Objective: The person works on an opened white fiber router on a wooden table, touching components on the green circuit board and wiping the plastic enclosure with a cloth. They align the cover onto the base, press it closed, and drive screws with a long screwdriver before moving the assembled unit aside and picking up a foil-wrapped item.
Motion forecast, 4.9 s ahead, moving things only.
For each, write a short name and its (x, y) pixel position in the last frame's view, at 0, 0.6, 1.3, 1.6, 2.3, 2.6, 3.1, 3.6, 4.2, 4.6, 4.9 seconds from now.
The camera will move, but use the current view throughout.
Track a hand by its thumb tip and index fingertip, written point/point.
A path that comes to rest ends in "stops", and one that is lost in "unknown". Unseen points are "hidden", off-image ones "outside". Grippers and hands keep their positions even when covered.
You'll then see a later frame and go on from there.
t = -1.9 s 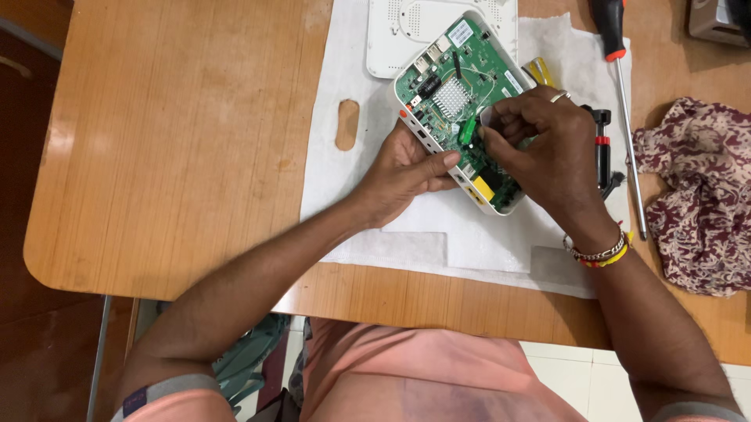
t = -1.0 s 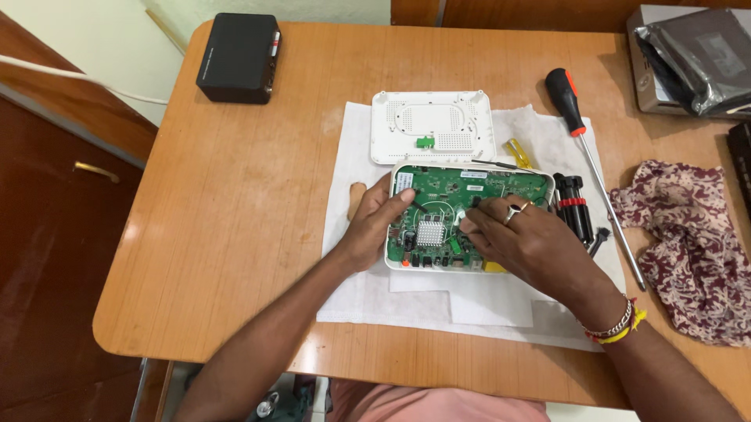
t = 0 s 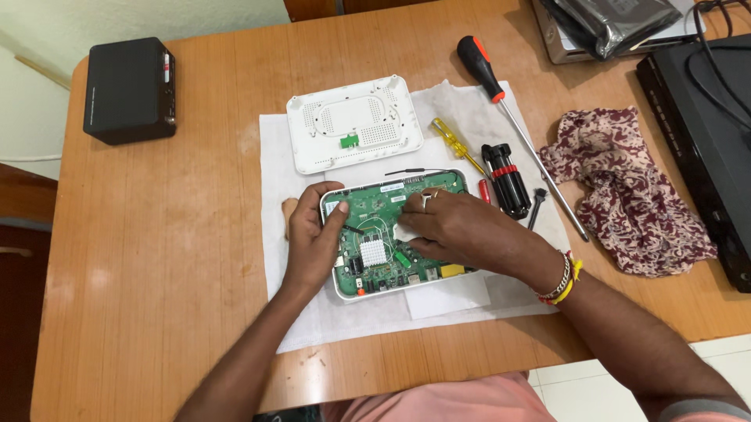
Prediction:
left hand: (347, 204)/(346, 189) (356, 211)/(349, 188) (398, 176)/(403, 167) (400, 171)/(403, 161) (394, 194)/(397, 187) (395, 192)/(393, 191) (395, 192)/(392, 194) (394, 191)/(397, 188) (404, 219)/(385, 200) (412, 227)/(385, 213) (410, 225)/(389, 210)
right hand: (414, 247)/(401, 223) (437, 203)/(430, 187) (445, 175)/(438, 166) (434, 174)/(426, 162) (434, 175)/(425, 175) (438, 182)/(423, 177) (434, 185)/(422, 177) (435, 181)/(420, 170) (448, 194)/(432, 182) (445, 202)/(433, 192) (461, 190)/(443, 178)

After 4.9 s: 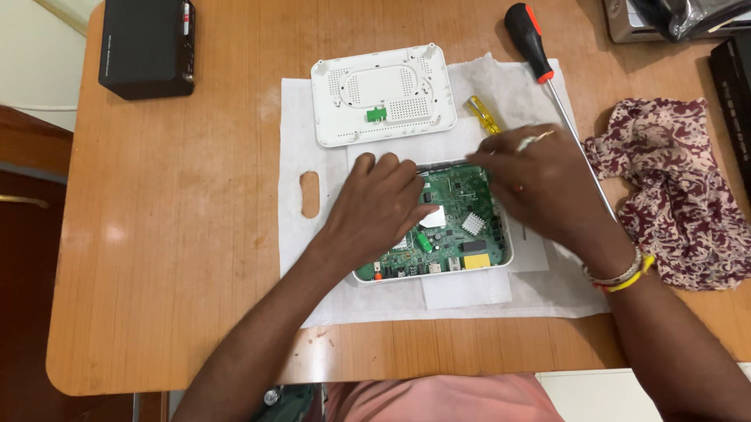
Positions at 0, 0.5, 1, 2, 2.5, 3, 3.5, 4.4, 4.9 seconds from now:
left hand: (434, 212)/(412, 194) (409, 190)/(418, 176) (411, 190)/(423, 169) (440, 216)/(419, 173) (438, 215)/(419, 168) (425, 198)/(423, 168) (425, 200)/(424, 171) (396, 163)/(396, 164) (410, 177)/(406, 172)
right hand: (494, 178)/(476, 163) (498, 172)/(489, 163) (472, 189)/(455, 172) (455, 193)/(447, 167) (455, 195)/(445, 167) (461, 202)/(452, 169) (466, 197)/(452, 167) (516, 158)/(500, 146) (497, 174)/(487, 161)

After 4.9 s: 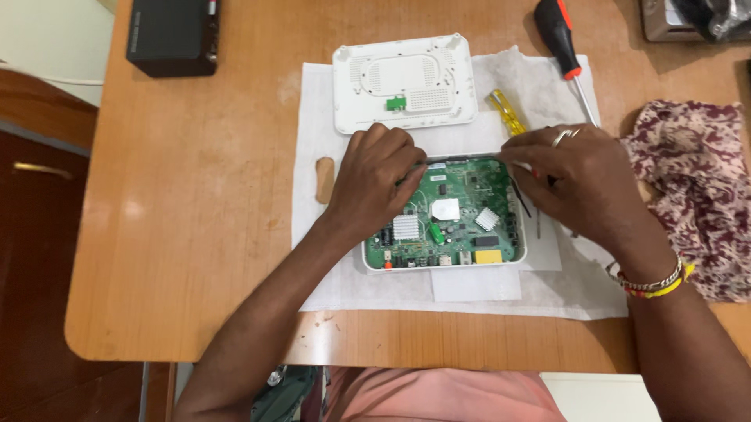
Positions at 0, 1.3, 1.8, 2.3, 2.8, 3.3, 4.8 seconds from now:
left hand: (423, 170)/(420, 165) (483, 183)/(499, 178) (479, 189)/(499, 182) (483, 188)/(493, 184) (482, 189)/(481, 184) (374, 160)/(370, 156) (342, 89)/(326, 85)
right hand: (512, 171)/(502, 157) (532, 210)/(513, 192) (529, 208)/(515, 192) (525, 209)/(515, 189) (520, 212)/(516, 201) (529, 189)/(525, 162) (622, 160)/(622, 146)

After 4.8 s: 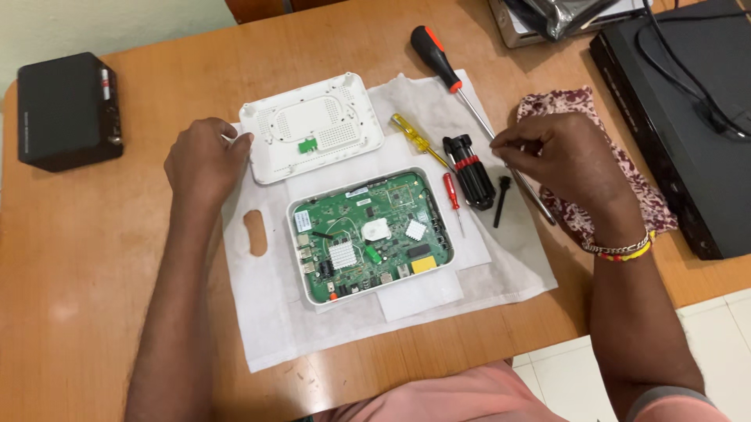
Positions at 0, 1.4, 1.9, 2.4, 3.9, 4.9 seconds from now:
white vented router cover: (311, 128) (503, 123) (527, 153) (516, 163) (528, 186) (527, 190)
small black cleaning brush: (501, 200) (713, 169) (589, 188) (551, 204) (529, 187) (548, 189)
left hand: (248, 139)/(232, 139) (444, 179)/(449, 167) (472, 211)/(475, 208) (466, 224)/(469, 217) (473, 234)/(474, 228) (472, 233)/(474, 226)
right hand: (497, 154)/(494, 141) (681, 163)/(684, 160) (586, 196)/(590, 180) (554, 205)/(560, 191) (534, 193)/(529, 197) (555, 196)/(558, 189)

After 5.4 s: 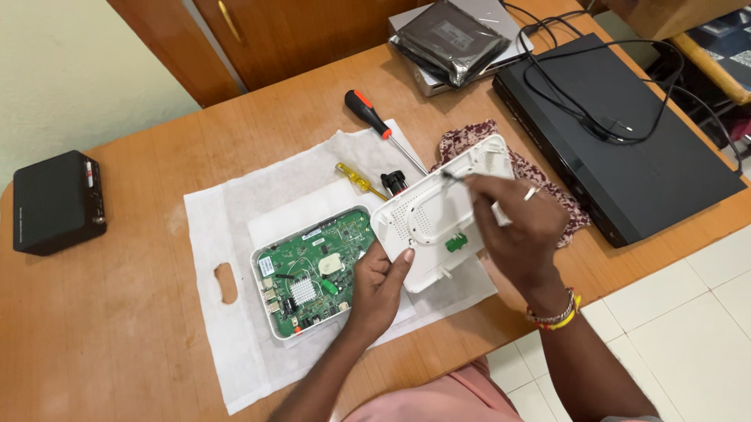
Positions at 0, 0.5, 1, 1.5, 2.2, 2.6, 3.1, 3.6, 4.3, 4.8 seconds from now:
white vented router cover: (444, 211) (438, 205) (431, 200) (427, 197) (428, 195) (424, 189) (416, 186) stops
small black cleaning brush: (465, 181) (502, 176) (510, 178) (492, 179) (485, 190) (462, 202) (441, 237) (430, 225) (403, 241) (403, 282)
left hand: (410, 252)/(414, 240) (403, 248)/(408, 236) (391, 243)/(396, 232) (389, 245)/(392, 234) (388, 248)/(388, 229) (385, 247)/(387, 233) (381, 243)/(384, 233) (383, 246)/(386, 235) (361, 240)/(381, 236) (364, 238)/(382, 241)
right hand: (479, 187)/(477, 184) (506, 180)/(507, 182) (518, 176)/(515, 178) (500, 186)/(495, 187) (492, 188)/(490, 188) (465, 210)/(464, 204) (447, 240)/(438, 232) (441, 238)/(432, 231) (417, 249)/(406, 246) (411, 289)/(401, 286)

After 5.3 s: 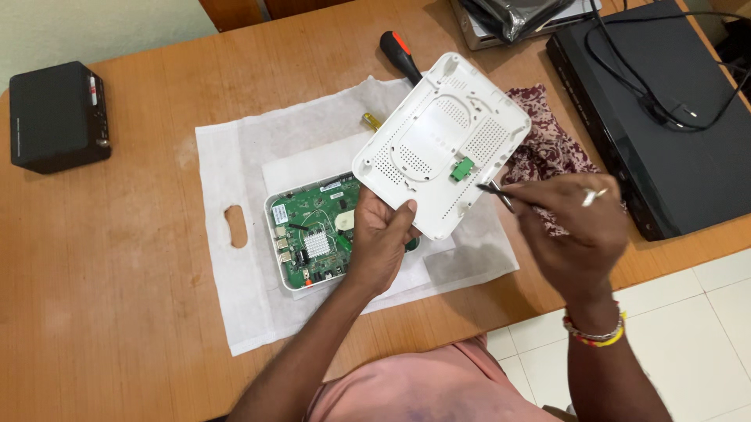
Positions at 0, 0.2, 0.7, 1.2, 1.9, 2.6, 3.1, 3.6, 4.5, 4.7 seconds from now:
white vented router cover: (442, 144) (441, 145) (438, 140) (441, 132) (452, 123) (449, 137) (466, 152) (468, 164) (464, 160) (462, 159)
small black cleaning brush: (505, 193) (469, 192) (493, 188) (484, 184) (444, 219) (479, 168) (446, 182) (472, 129) (491, 140) (530, 126)
left hand: (414, 201)/(401, 172) (419, 202)/(404, 172) (414, 200)/(400, 172) (410, 201)/(400, 173) (411, 202)/(403, 176) (414, 202)/(406, 180) (423, 205)/(425, 184) (426, 208)/(430, 180) (424, 204)/(425, 184) (423, 206)/(423, 179)
right hand: (513, 194)/(514, 188) (478, 201)/(471, 198) (504, 189)/(504, 181) (493, 198)/(489, 190) (453, 222)/(447, 217) (481, 171)/(478, 167) (455, 186)/(448, 176) (479, 134)/(474, 122) (495, 143)/(493, 139) (533, 131)/(537, 126)

